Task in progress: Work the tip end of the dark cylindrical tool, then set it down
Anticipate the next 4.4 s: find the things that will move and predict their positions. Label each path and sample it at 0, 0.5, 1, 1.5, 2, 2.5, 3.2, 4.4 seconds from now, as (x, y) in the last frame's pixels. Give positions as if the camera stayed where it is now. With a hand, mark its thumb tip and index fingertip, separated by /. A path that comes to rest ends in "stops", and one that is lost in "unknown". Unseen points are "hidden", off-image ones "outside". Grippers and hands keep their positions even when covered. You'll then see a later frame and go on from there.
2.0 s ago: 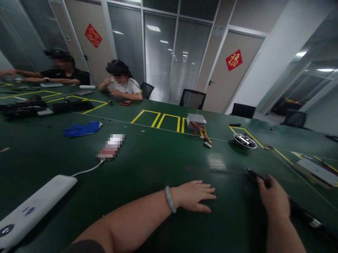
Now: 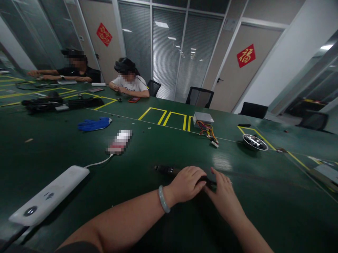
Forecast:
dark cylindrical electric screwdriver with cord: (184, 174) (188, 177) (186, 176) (187, 174) (185, 174) (180, 174) (177, 172) (176, 174)
left hand: (206, 185)/(208, 177) (205, 188)/(209, 178) (199, 188)/(201, 181) (201, 185)/(202, 184) (202, 186)/(202, 185) (203, 187)/(202, 185) (202, 186)/(202, 184) (204, 187)/(202, 186)
right hand: (208, 187)/(210, 173) (229, 194)/(228, 196) (212, 189)/(210, 188) (211, 190)/(210, 190) (209, 189)/(208, 190) (209, 188)/(205, 184) (207, 188)/(202, 177) (205, 189)/(205, 190)

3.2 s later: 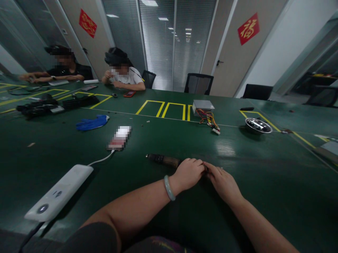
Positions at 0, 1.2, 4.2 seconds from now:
dark cylindrical electric screwdriver with cord: (176, 162) (176, 164) (295, 175)
left hand: (204, 173)/(204, 171) (206, 174)/(204, 173) (200, 189)/(209, 170)
right hand: (209, 175)/(203, 164) (207, 175)/(208, 177) (184, 188)/(179, 168)

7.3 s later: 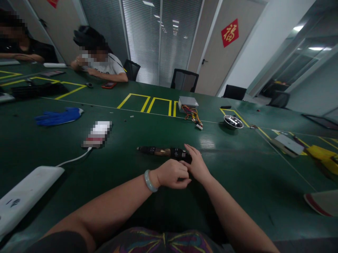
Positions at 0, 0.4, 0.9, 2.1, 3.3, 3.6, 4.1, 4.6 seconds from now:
left hand: (188, 180)/(185, 181) (180, 161)/(188, 151) (186, 159)/(187, 148) (184, 164)/(186, 156) (186, 162)/(187, 161) stops
right hand: (184, 160)/(185, 147) (197, 174)/(198, 171) (201, 158)/(200, 158) (198, 168)/(198, 168) (194, 163)/(193, 163) stops

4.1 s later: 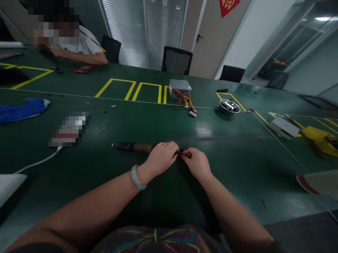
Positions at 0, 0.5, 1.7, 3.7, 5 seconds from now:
dark cylindrical electric screwdriver with cord: (147, 148) (148, 149) (149, 149) (230, 148) (235, 151)
left hand: (177, 155)/(178, 153) (177, 155)/(177, 154) (177, 155)/(177, 154) (182, 177)/(189, 160) (181, 173)/(189, 160)
right hand: (184, 156)/(183, 155) (183, 154)/(183, 154) (183, 153)/(182, 154) (244, 152)/(248, 146) (193, 148)/(200, 130)

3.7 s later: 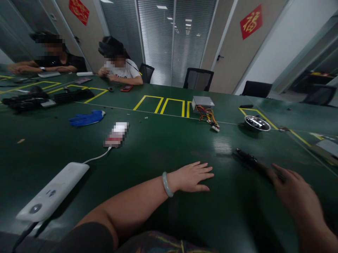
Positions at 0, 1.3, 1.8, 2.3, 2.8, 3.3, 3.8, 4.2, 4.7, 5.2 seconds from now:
dark cylindrical electric screwdriver with cord: (261, 169) (270, 173) (238, 169) (209, 166) (184, 163) (184, 164) (185, 163) (179, 161) stops
left hand: (210, 192)/(216, 175) (209, 187)/(216, 175) (210, 188)/(217, 175) (209, 188)/(217, 177) (205, 190)/(204, 190) (208, 177)/(214, 168) (205, 173)/(212, 168) (201, 172)/(207, 165) (204, 171)/(206, 168) (205, 173)/(206, 170)
right hand: (281, 177)/(286, 170) (220, 163)/(228, 146) unknown

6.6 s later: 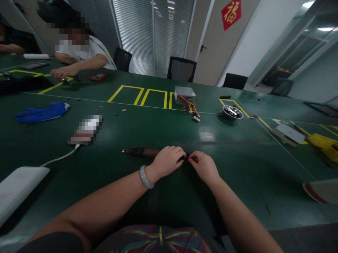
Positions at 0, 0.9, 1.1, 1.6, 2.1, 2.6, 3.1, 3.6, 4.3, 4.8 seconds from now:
left hand: (184, 161)/(185, 157) (183, 161)/(185, 157) (184, 161)/(185, 157) (184, 161)/(188, 154) (186, 169)/(191, 167) (184, 172)/(189, 170) (186, 161)/(190, 157) (187, 160)/(187, 158) stops
right hand: (191, 159)/(190, 159) (190, 160)/(189, 160) (189, 160)/(189, 159) (190, 157)/(186, 155) (196, 152)/(194, 152) (196, 160)/(193, 154) (198, 162)/(196, 161) (196, 158)/(194, 158) stops

